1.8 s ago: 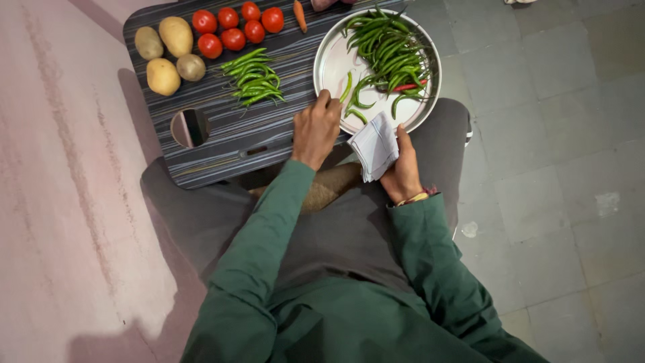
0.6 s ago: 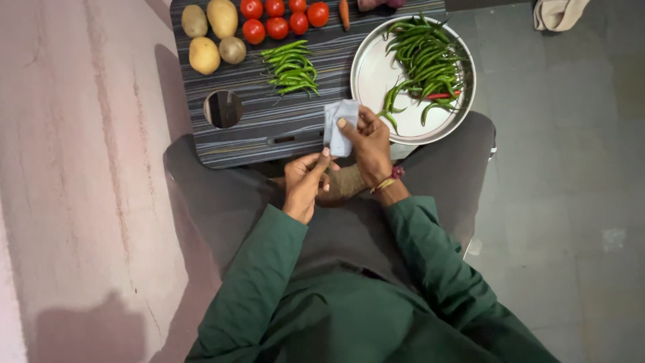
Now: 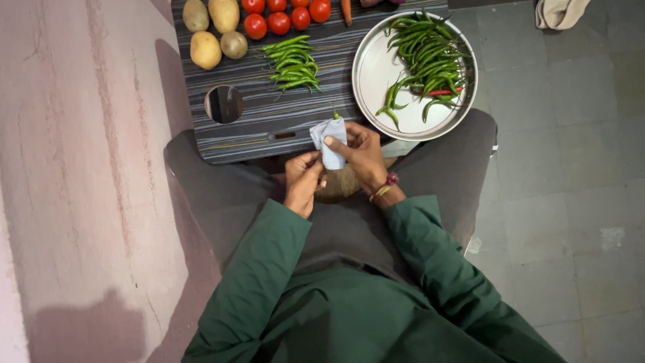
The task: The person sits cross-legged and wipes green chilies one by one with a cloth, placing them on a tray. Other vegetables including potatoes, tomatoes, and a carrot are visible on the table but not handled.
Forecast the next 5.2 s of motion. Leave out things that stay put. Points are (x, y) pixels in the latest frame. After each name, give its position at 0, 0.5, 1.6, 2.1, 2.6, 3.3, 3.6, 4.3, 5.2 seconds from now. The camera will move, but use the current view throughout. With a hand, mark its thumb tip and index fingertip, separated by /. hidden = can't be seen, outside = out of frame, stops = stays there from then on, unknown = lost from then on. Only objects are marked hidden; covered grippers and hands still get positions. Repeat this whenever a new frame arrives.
folded pale checked cloth: (331, 141) (351, 122) (342, 133) (359, 116) (345, 125) (374, 132) (334, 130) (319, 110) (386, 106)
long light green chili: (336, 116) (338, 141) (324, 140) (329, 122) (330, 141) (315, 120) (310, 107) (304, 91) (313, 88)
left hand: (326, 151)/(334, 153) (330, 151)/(340, 159) (319, 148)/(318, 138) (321, 148)/(328, 146) (326, 151)/(332, 154) (296, 133)/(298, 134) (288, 114)/(290, 116) (287, 93)/(283, 88) (315, 79)/(310, 76)
right hand: (328, 142)/(329, 128) (361, 109)/(354, 111) (336, 135)/(341, 120) (370, 116)/(352, 110) (341, 127)/(341, 114) (380, 99)/(352, 116) (328, 103)/(331, 98) (318, 88)/(322, 87) (405, 78)/(382, 81)

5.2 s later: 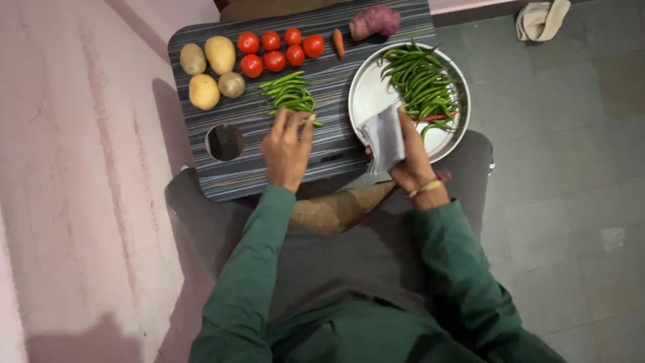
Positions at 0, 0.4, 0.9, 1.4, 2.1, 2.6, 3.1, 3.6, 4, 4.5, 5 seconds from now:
folded pale checked cloth: (384, 138) (431, 167) (429, 172) (413, 152) (343, 154) (340, 154) (340, 155) (335, 163) (329, 174) (334, 178) (349, 159)
curved dark green chili: (393, 117) (393, 117) (395, 107) (375, 123) (331, 177) (329, 169) (327, 160) (324, 150) (324, 154) (323, 158) (323, 162)
left hand: (313, 119)/(308, 117) (404, 122)/(389, 110) (405, 108)/(393, 110) (371, 130)/(374, 126) (332, 185)/(332, 180) (326, 183)/(325, 178) (327, 179)/(325, 172) (323, 174)/(320, 168) (325, 183)/(312, 167) (307, 173)/(304, 170) (320, 182)/(313, 161)
right hand: (401, 111)/(379, 113) (466, 150)/(433, 142) (454, 154)/(431, 146) (440, 146)/(410, 136) (346, 150)/(343, 140) (340, 153)/(341, 143) (339, 160)/(340, 148) (352, 152)/(336, 151) (327, 173)/(322, 161) (331, 177)/(326, 169) (347, 158)/(346, 149)

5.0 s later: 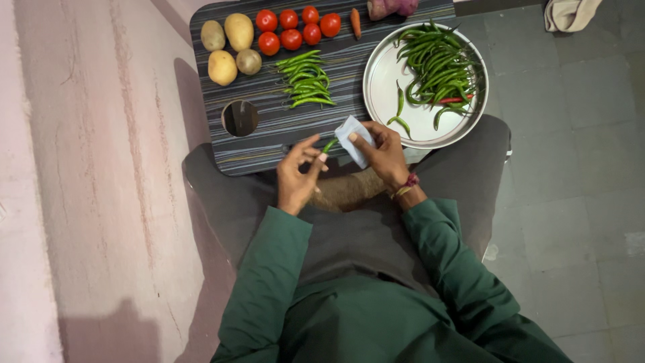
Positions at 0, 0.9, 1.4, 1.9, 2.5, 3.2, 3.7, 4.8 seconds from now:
folded pale checked cloth: (354, 139) (338, 148) (347, 136) (346, 137) (355, 132) (341, 148) (346, 137) (352, 134)
left hand: (324, 161)/(318, 140) (333, 158)/(339, 165) (339, 158)/(342, 164) (340, 158)/(343, 170) (329, 154)/(340, 159) (337, 162)/(340, 172) (336, 157)/(344, 167) (339, 161)/(344, 173)
right hand: (351, 138)/(351, 130) (336, 151)/(332, 138) (343, 139)/(341, 126) (342, 140)/(340, 127) (362, 129)/(343, 124) (339, 150)/(339, 133) (344, 140)/(346, 127) (353, 135)/(352, 123)

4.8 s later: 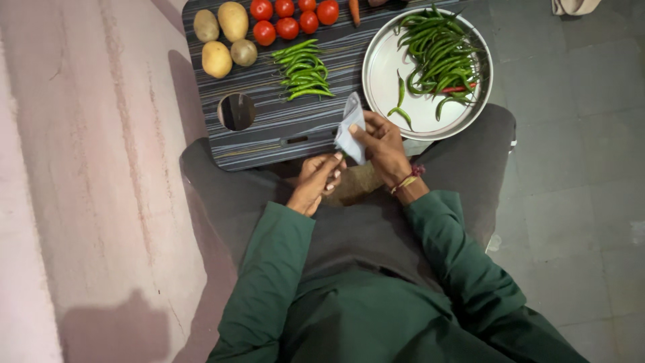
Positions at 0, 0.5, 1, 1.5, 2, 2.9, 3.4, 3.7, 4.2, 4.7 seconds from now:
folded pale checked cloth: (351, 129) (380, 113) (353, 155) (315, 104) (316, 92) (445, 147) (447, 147) (446, 149) (395, 129) (337, 141)
curved dark green chili: hidden (346, 143) (320, 123) (288, 73) (287, 62) hidden hidden hidden hidden hidden
short green chili: (401, 90) (401, 90) (401, 90) (401, 90) (401, 90) (401, 90) (395, 94) (395, 73) (359, 122) (337, 136)
left hand: (338, 157)/(343, 169) (338, 160)/(340, 168) (306, 136)/(301, 135) (278, 82)/(273, 82) (275, 70)/(268, 70) (405, 69)/(401, 61) (408, 91)/(390, 85) (402, 77)/(393, 79) (356, 130)/(358, 121) (332, 146)/(336, 152)
right hand: (352, 130)/(350, 117) (379, 109)/(382, 100) (339, 122)/(339, 107) (302, 74)/(307, 70) (305, 60)/(314, 57) (496, 127)/(440, 113) (494, 127)/(441, 114) (488, 129)/(442, 114) (431, 117)/(399, 107) (334, 147)/(334, 129)

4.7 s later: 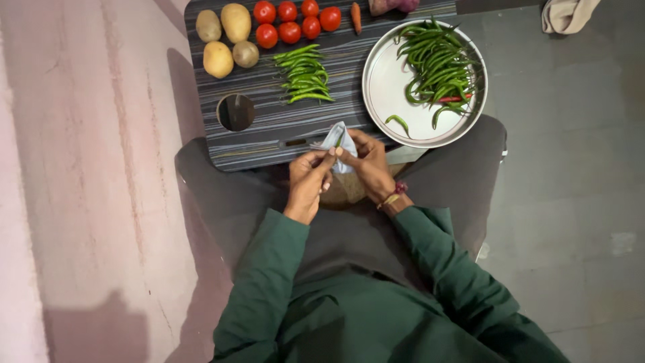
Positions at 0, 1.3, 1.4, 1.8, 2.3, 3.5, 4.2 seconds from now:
folded pale checked cloth: (339, 145) (342, 143) (350, 139) (347, 138) (331, 157) (352, 145) (337, 158)
right hand: (336, 151)/(336, 133) (344, 142)/(344, 134) (353, 135)/(353, 127) (350, 135)/(351, 128) (334, 156)/(327, 147) (354, 137)/(353, 133) (333, 156)/(324, 142)

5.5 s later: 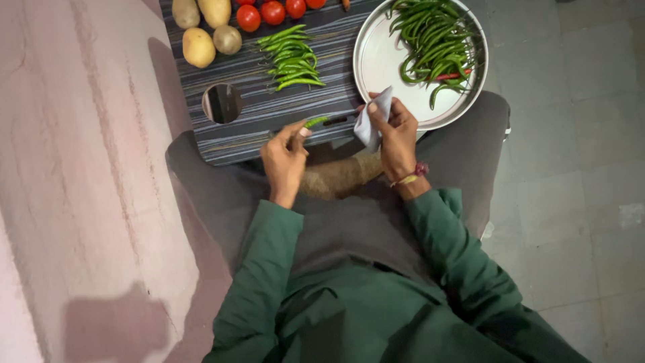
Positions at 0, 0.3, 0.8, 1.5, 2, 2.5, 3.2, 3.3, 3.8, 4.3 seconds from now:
folded pale checked cloth: (372, 120) (366, 128) (369, 127) (397, 145) (396, 147) (399, 136) (325, 133) (323, 134) (320, 129) (322, 129)
short green chili: (315, 122) (291, 64) (292, 43) hidden hidden hidden hidden hidden hidden hidden
left hand: (305, 131)/(305, 122) (278, 69)/(277, 66) (280, 50)/(275, 42) (403, 24)/(400, 15) (440, 32)/(430, 25) (412, 23)/(414, 25) (322, 143)/(323, 133) (320, 146)/(321, 138) (309, 143)/(308, 137) (310, 140)/(307, 138)
right hand: (370, 106)/(370, 96) (363, 115)/(361, 105) (365, 113)/(362, 104) (438, 121)/(392, 120) (424, 123)/(389, 118) (430, 124)/(399, 109) (325, 142)/(321, 124) (321, 138)/(319, 123) (317, 138)/(316, 127) (319, 135)/(318, 129)

